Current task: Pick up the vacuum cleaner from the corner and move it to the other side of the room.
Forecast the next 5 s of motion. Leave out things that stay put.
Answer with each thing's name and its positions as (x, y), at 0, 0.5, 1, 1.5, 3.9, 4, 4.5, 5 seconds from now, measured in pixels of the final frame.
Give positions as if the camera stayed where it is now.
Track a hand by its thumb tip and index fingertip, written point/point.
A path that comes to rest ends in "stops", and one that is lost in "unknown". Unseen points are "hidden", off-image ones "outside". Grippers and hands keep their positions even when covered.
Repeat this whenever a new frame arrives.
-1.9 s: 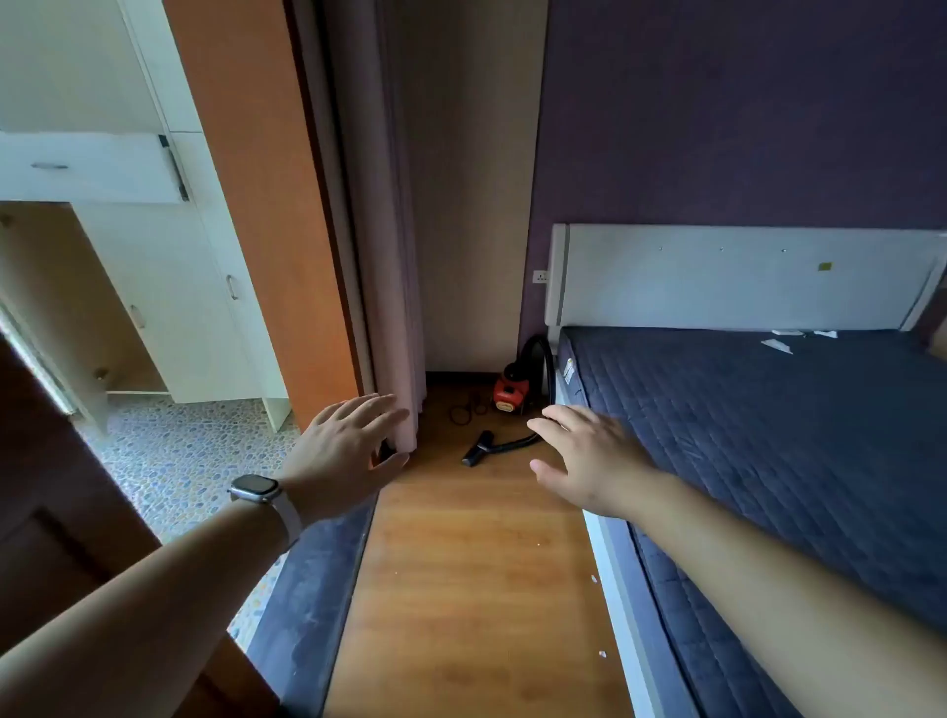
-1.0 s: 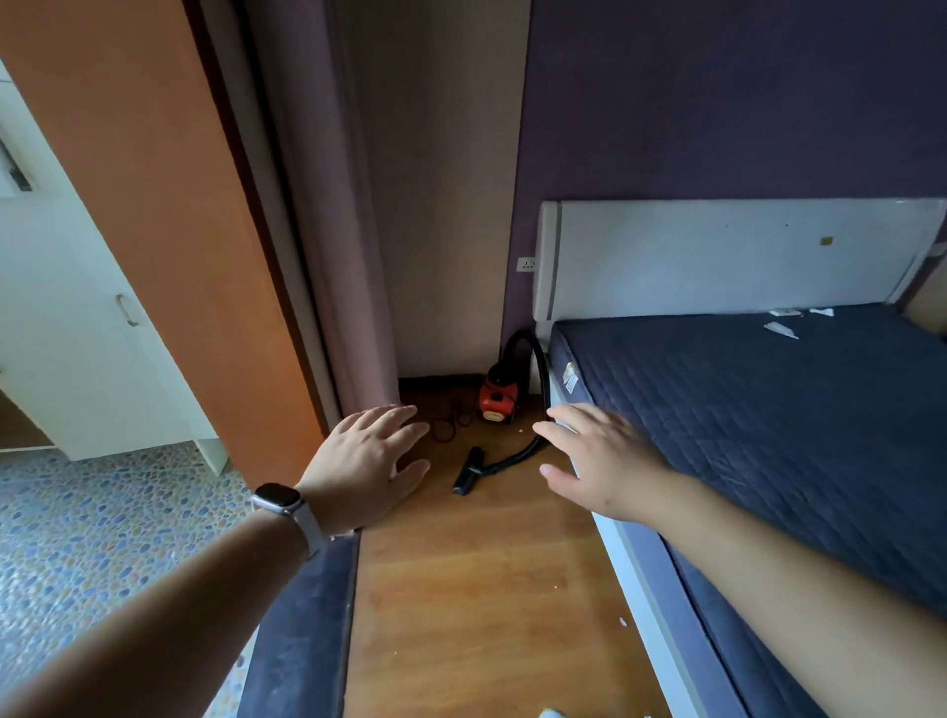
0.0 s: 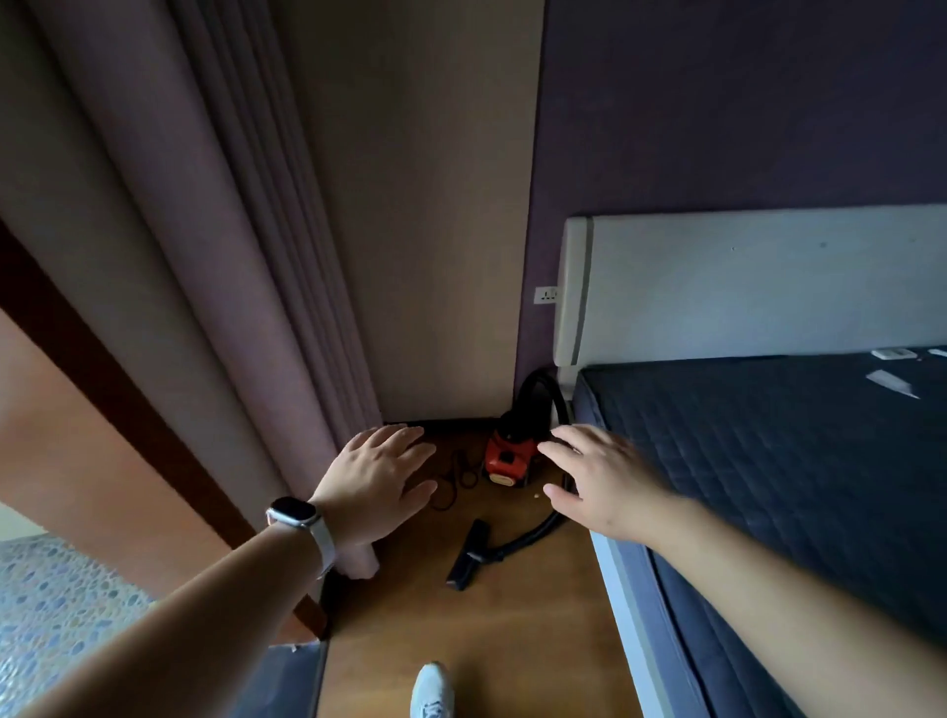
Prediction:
black power cord with plug: (456, 477) (456, 477) (456, 477) (456, 477) (470, 457) (469, 457) (463, 461) (462, 453)
left hand: (431, 484)/(425, 456) (424, 362)/(425, 351) (442, 326)/(438, 322) (496, 300)/(489, 302) (458, 481)/(460, 484) (460, 477)/(461, 480) (454, 481)/(447, 480) (448, 453)/(437, 465)
right hand: (545, 480)/(541, 439) (496, 358)/(506, 346) (508, 330)/(517, 325) (546, 303)/(548, 297) (499, 456)/(497, 452) (499, 457)/(497, 455) (484, 464)/(485, 458) (486, 465)/(486, 461)

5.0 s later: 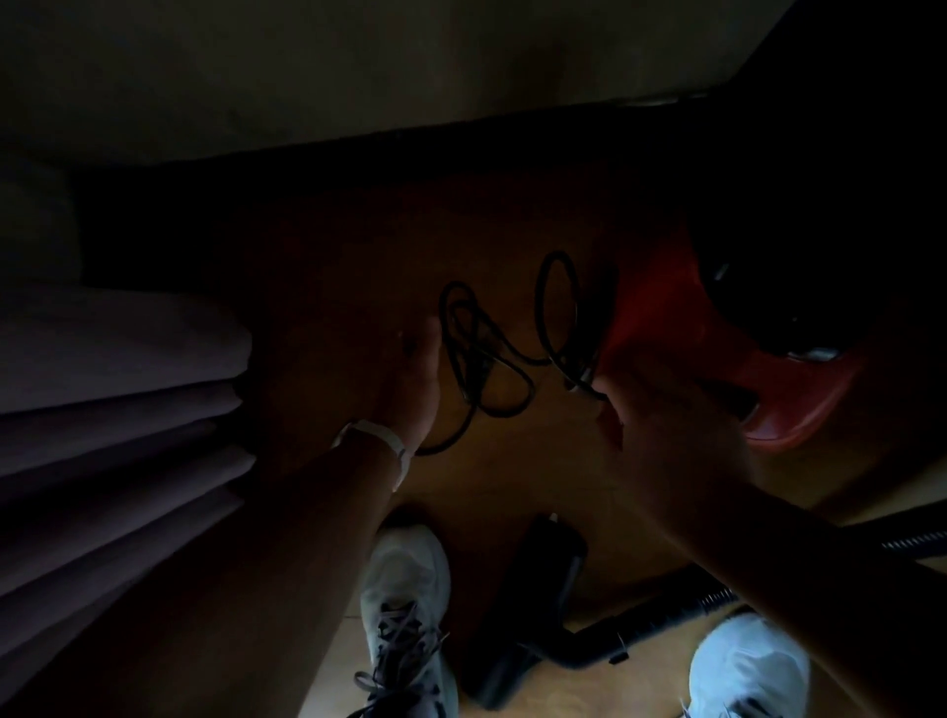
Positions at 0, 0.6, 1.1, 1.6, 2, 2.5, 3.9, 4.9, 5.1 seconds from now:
black power cord with plug: (496, 355) (537, 350) (520, 367) (541, 339) (771, 308) (812, 374) outside outside outside
left hand: (436, 318)/(409, 323) (541, 357)/(484, 337) (500, 380)/(502, 368) (537, 405)/(608, 346) (852, 445)/(824, 390) (941, 522)/(891, 377) (944, 324)/outside (819, 482)/(794, 512) (909, 532)/(926, 556)
right hand: (608, 416)/(606, 392) (612, 409)/(603, 395) (629, 414)/(626, 393) (650, 363)/(682, 298) outside/(777, 237) (858, 381)/(845, 370) outside outside outside

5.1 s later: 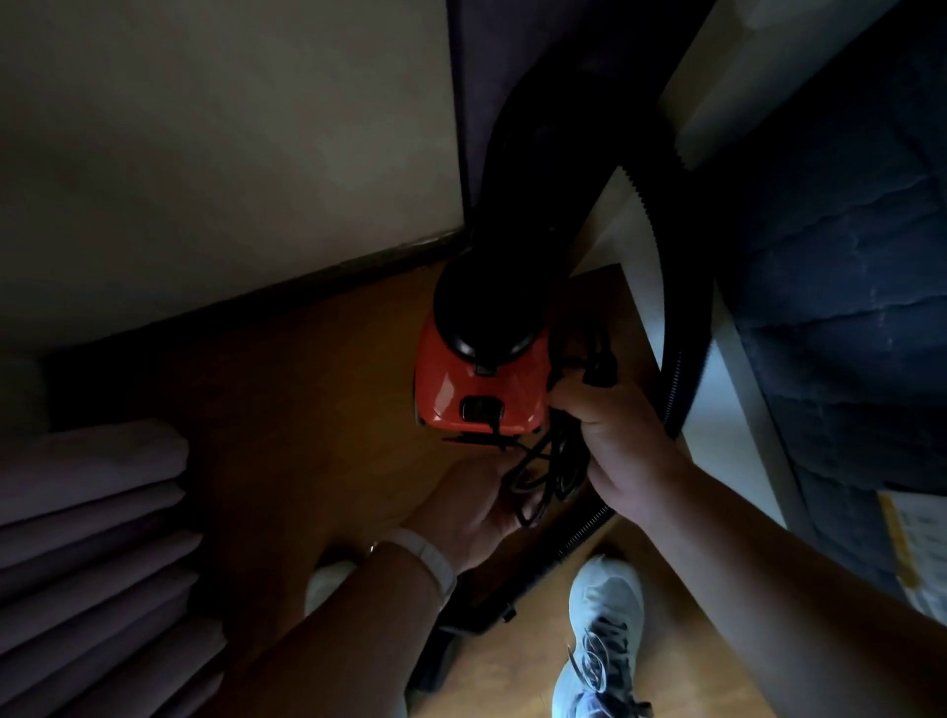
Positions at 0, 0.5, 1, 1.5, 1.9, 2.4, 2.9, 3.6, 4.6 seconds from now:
red and black vacuum cleaner: (484, 352) (484, 352) (484, 352) (484, 352) (484, 352) (484, 352) (484, 352) (409, 525) hidden
black power cord with plug: (556, 441) (529, 383) (512, 299) (483, 253) (483, 257) (484, 277) (379, 294) hidden hidden
black ribbed vacuum hose: (681, 274) (681, 274) (681, 274) (650, 253) (615, 275) (629, 261) (742, 102) hidden hidden
left hand: (524, 448)/(542, 459) (580, 426)/(551, 344) (520, 329)/(512, 300) (494, 304)/(496, 290) (514, 301)/(499, 302) (514, 322)/(512, 319) (459, 369)/(429, 322) unknown
right hand: (533, 400)/(531, 392) (492, 377)/(510, 356) (492, 329)/(489, 328) (638, 347)/(654, 327) (584, 374)/(608, 329) (593, 371)/(610, 348) (689, 384)/(704, 397) unknown

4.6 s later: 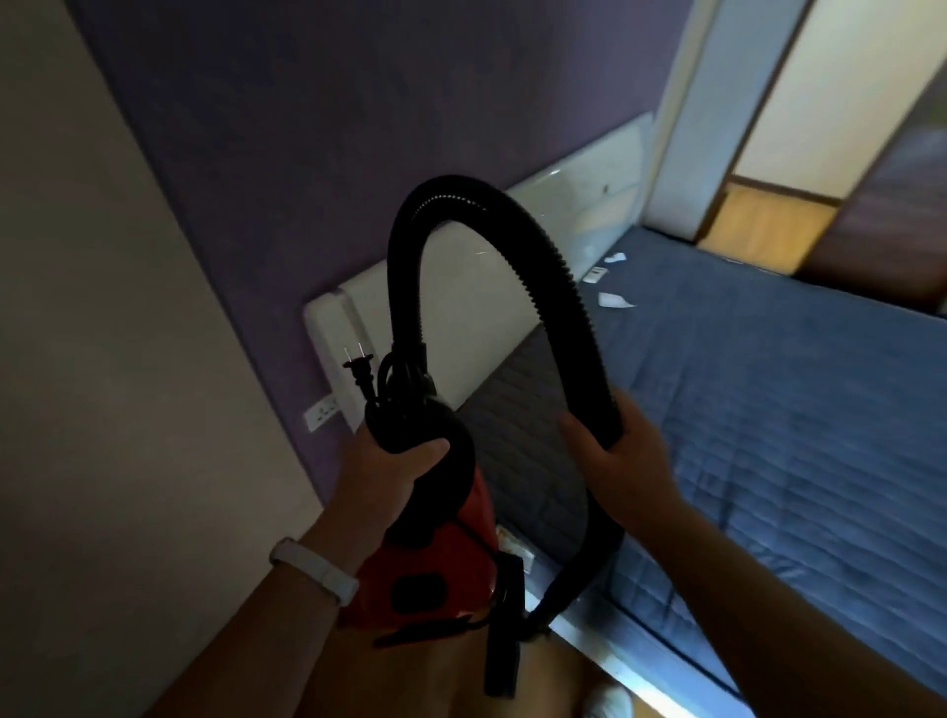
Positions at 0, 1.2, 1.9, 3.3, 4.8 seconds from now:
red and black vacuum cleaner: (429, 518) outside outside hidden hidden
black power cord with plug: (394, 403) outside hidden hidden hidden
left hand: (440, 447)/(430, 429) outside unknown

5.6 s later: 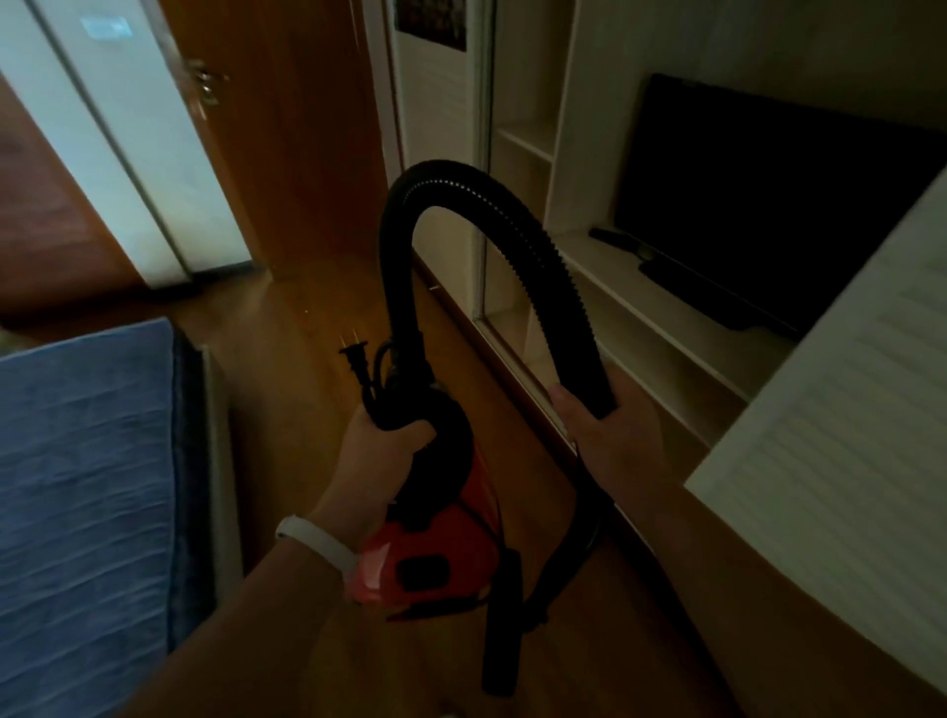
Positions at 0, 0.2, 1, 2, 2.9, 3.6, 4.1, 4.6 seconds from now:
red and black vacuum cleaner: (429, 503) (377, 463) (341, 290) (245, 203) (220, 158) (131, 146) (75, 152) (19, 139)
black power cord with plug: (388, 388) (330, 354) (290, 230) (214, 162) (180, 130) (91, 120) (27, 128) outside
black ribbed vacuum hose: (533, 255) (458, 215) (374, 110) (266, 71) (207, 60) (113, 47) (39, 54) outside
left hand: (430, 428)/(422, 410) (375, 386)/(363, 371) (329, 250)/(319, 244) (241, 171)/(235, 174) (206, 137)/(197, 143) (118, 126)/(111, 133) (54, 134)/(44, 136) outside
right hand: (550, 384)/(565, 391) (483, 330)/(497, 343) (394, 168)/(403, 180) (286, 113)/(294, 124) (237, 91)/(246, 101) (139, 76)/(146, 83) (70, 80)/(78, 85) outside/(4, 90)

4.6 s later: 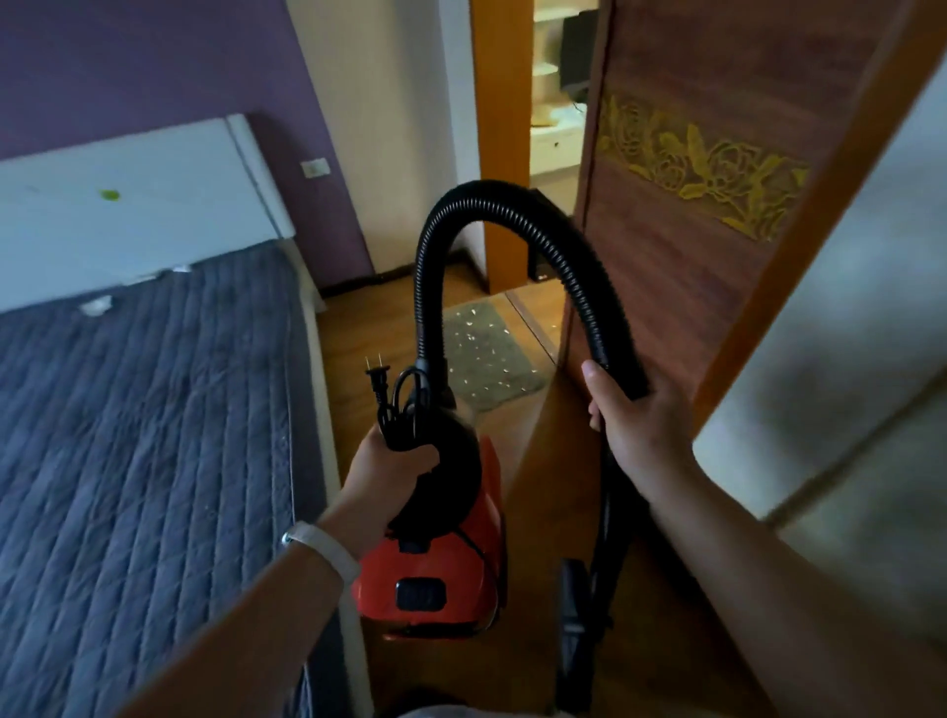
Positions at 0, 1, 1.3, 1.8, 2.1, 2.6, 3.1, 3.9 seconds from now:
red and black vacuum cleaner: (432, 526) (292, 298) (298, 277) (313, 218) (309, 205) (284, 183) (290, 172) (336, 161)
black power cord with plug: (402, 410) (275, 245) (279, 231) (289, 183) (285, 172) (278, 155) (288, 147) (340, 143)
black ribbed vacuum hose: (570, 255) (338, 129) (335, 132) (339, 99) (328, 95) (316, 83) (328, 83) (390, 105)
left hand: (438, 456)/(430, 435) (294, 265)/(289, 258) (298, 247)/(293, 247) (308, 198)/(305, 196) (304, 182)/(301, 187) (288, 166)/(288, 167) (294, 159)/(296, 157) (340, 154)/(344, 151)
right hand: (588, 364)/(593, 399) (359, 187)/(364, 190) (352, 177)/(358, 185) (354, 138)/(359, 147) (344, 129)/(348, 134) (323, 113)/(327, 119) (331, 110)/(333, 111) (382, 127)/(384, 130)

